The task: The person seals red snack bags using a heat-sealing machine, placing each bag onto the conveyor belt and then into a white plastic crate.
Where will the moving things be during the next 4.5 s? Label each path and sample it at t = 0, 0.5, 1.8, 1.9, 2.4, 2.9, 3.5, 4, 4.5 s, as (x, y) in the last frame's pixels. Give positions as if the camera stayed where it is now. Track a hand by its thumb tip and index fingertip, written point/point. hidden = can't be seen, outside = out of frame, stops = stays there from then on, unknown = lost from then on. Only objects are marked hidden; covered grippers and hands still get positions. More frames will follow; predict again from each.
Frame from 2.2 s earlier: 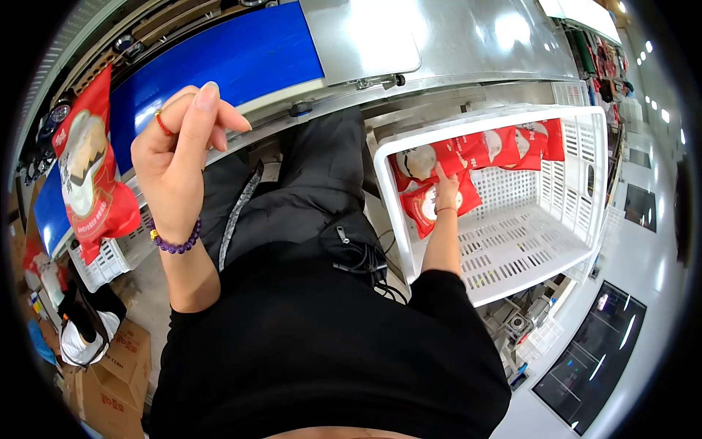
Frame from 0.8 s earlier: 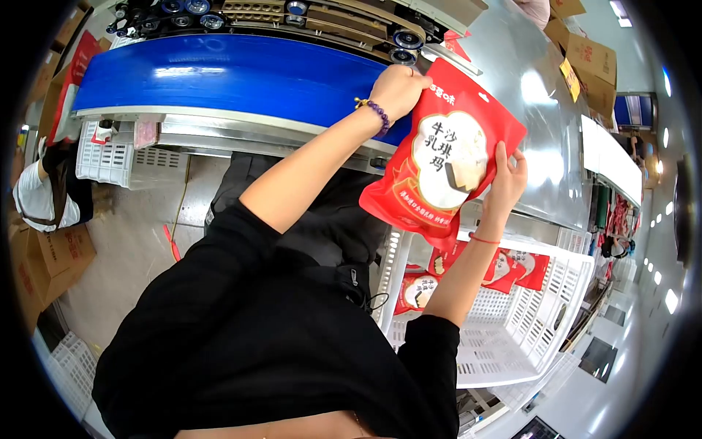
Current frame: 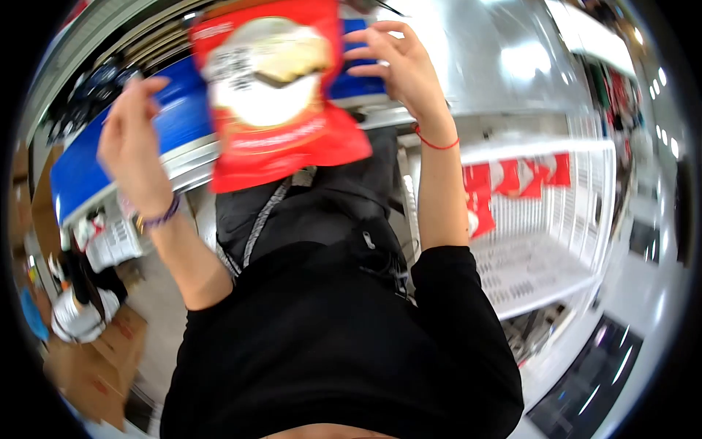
red snack bag: (475, 219) (456, 226) (369, 133) (335, 148) (399, 76) (331, 67) (237, 78) stops
red snack bag: (472, 180) (472, 180) (472, 180) (472, 180) (472, 180) (472, 180) (472, 180) (463, 183) (157, 293)
left hand: (139, 79)/(162, 79) (396, 130)/(397, 143) (353, 144)/(346, 110) (324, 124)/(330, 104) (350, 15)/(350, 27) (261, 14)/(265, 30) (270, 119)/(290, 140) (358, 125)/(366, 144) (416, 195)/(415, 148)
right hand: (380, 31)/(373, 34) (484, 224)/(491, 226) (447, 146)/(468, 110) (433, 135)/(449, 100) (463, 36)/(457, 36) (395, 4)/(415, 13) (492, 192)/(494, 191) (472, 184)/(483, 178) (460, 213)/(510, 203)

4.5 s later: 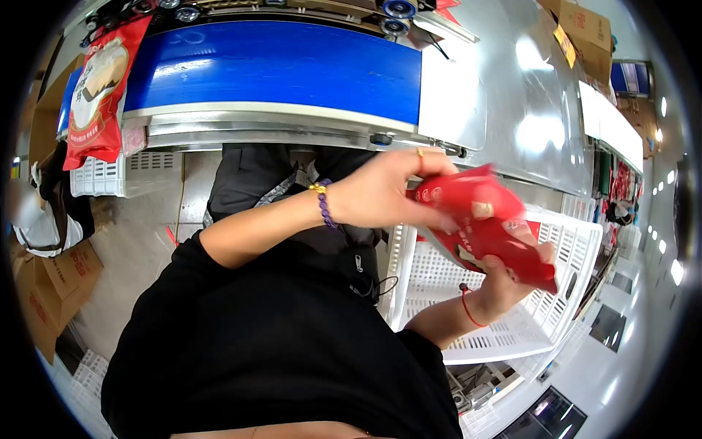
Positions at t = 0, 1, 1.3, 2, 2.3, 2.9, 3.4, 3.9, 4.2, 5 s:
red snack bag: (483, 225) (427, 100) (425, 96) (406, 85) (406, 85) (406, 85) (406, 85) hidden hidden hidden
red snack bag: (491, 233) (491, 233) (491, 233) (491, 233) (436, 226) (507, 261) (444, 122) (433, 99) (403, 98) (113, 85)
red snack bag: (509, 240) (509, 240) (509, 240) (509, 240) (509, 240) (509, 240) (509, 240) (509, 240) (509, 240) (435, 243)
left hand: (449, 225)/(460, 186) (399, 30)/(393, 39) (375, 12)/(370, 24) (461, 130)/(457, 144) (468, 154)/(462, 167) (487, 259)/(525, 198) (432, 74)/(410, 73) (393, 23)/(386, 38) (359, 26)/(349, 38) (437, 116)/(433, 127)
right hand: (477, 250)/(518, 253) (488, 78)/(500, 88) (479, 54)/(496, 71) (478, 236)/(471, 233) (450, 227)/(451, 226) (493, 277)/(507, 263) (505, 135)/(509, 129) (489, 67)/(504, 71) (465, 61)/(480, 64) (443, 256)/(434, 256)

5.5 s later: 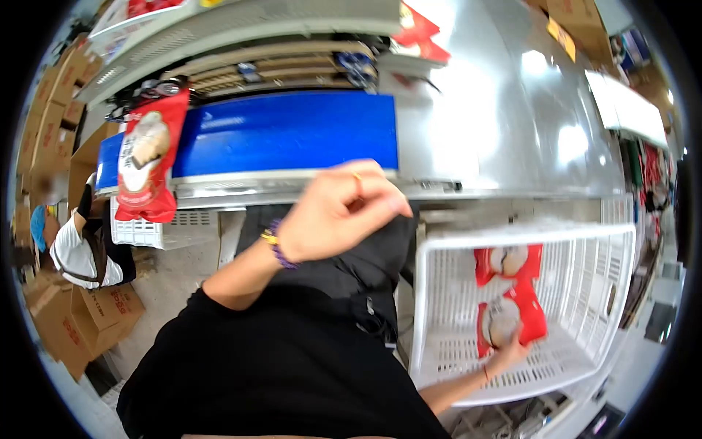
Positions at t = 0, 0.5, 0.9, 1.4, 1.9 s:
red snack bag: (509, 319) (392, 224) (436, 170) (409, 138) (321, 142)
left hand: (397, 205)/(402, 206) (344, 199)/(360, 195) (395, 113)/(392, 121) (348, 76)/(352, 85) (224, 97)/(236, 98)
right hand: (520, 320)/(527, 323) (469, 207)/(488, 180) (500, 150)/(500, 147) (460, 87)/(477, 100) (484, 147)/(466, 150)

